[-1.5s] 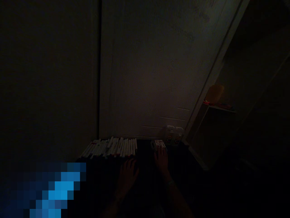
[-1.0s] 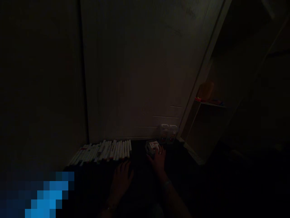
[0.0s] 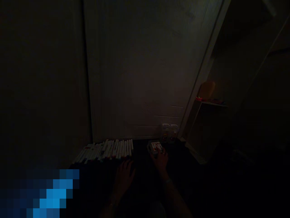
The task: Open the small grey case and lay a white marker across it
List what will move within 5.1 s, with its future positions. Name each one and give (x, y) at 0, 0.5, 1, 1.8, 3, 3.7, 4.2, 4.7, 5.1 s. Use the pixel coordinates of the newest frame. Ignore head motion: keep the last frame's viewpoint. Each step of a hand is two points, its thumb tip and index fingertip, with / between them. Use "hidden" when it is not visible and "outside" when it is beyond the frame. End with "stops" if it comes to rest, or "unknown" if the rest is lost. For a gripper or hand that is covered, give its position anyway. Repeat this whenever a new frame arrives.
small grey hinged case: (155, 148) (154, 145) (154, 144) (155, 145) (138, 166) (139, 167) (138, 167) (140, 168) (141, 170)
left hand: (134, 169)/(134, 162) (134, 169)/(134, 162) (134, 169)/(135, 161) (134, 169)/(134, 162) (142, 186)/(131, 158) (143, 181)/(135, 157) (144, 181)/(137, 157) (144, 184)/(138, 158) (144, 189)/(140, 160)
right hand: (153, 154)/(158, 148) (151, 151)/(156, 144) (151, 150)/(156, 143) (151, 151)/(157, 144) (143, 179)/(141, 173) (143, 176)/(146, 167) (145, 175)/(147, 166) (147, 174)/(145, 168) (152, 160)/(149, 163)

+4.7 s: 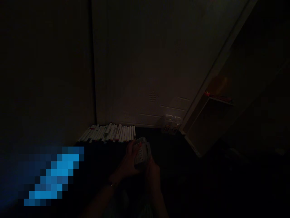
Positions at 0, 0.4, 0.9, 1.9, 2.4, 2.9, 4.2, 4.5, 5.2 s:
small grey hinged case: (142, 153) (143, 154) (141, 154) (141, 154) (143, 154) (139, 153) (134, 159) stops
left hand: (144, 167)/(141, 143) (144, 171)/(142, 145) (145, 172)/(144, 146) (144, 171)/(140, 145) (143, 170)/(137, 144) (117, 155)/(113, 147) (115, 160)/(117, 151) (117, 160)/(120, 151) (118, 161)/(119, 150)
right hand: (149, 158)/(147, 153) (155, 147)/(151, 149) (144, 140)/(146, 141) (148, 137)/(143, 143) (155, 148)/(151, 141) (161, 147)/(156, 143) (155, 153)/(154, 147) unknown

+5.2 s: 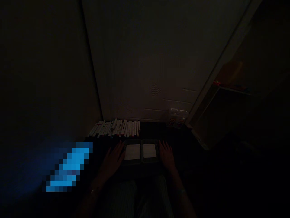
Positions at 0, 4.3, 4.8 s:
right hand: (161, 149)/(160, 142) (168, 146)/(163, 145) (167, 146)/(162, 145)

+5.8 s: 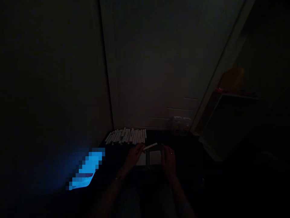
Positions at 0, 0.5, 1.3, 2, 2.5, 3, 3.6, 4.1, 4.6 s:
white marker: (149, 147) (141, 155) (140, 156) (142, 156) (143, 154) (143, 155) (143, 159) (143, 168) (143, 169)
left hand: (143, 146)/(145, 146) (138, 156)/(140, 155) (139, 158)/(141, 155) (137, 156)/(139, 155) (139, 158)/(140, 154) (138, 157)/(139, 155) (138, 156)/(139, 157) (138, 161)/(138, 164) (135, 162)/(137, 159)
right hand: (164, 152)/(163, 145) (154, 155)/(152, 153) (154, 156)/(151, 156) (153, 156)/(151, 154) (153, 156)/(152, 155) (153, 156)/(151, 157) (153, 157)/(152, 158) (152, 160)/(151, 162) (153, 158)/(152, 159)

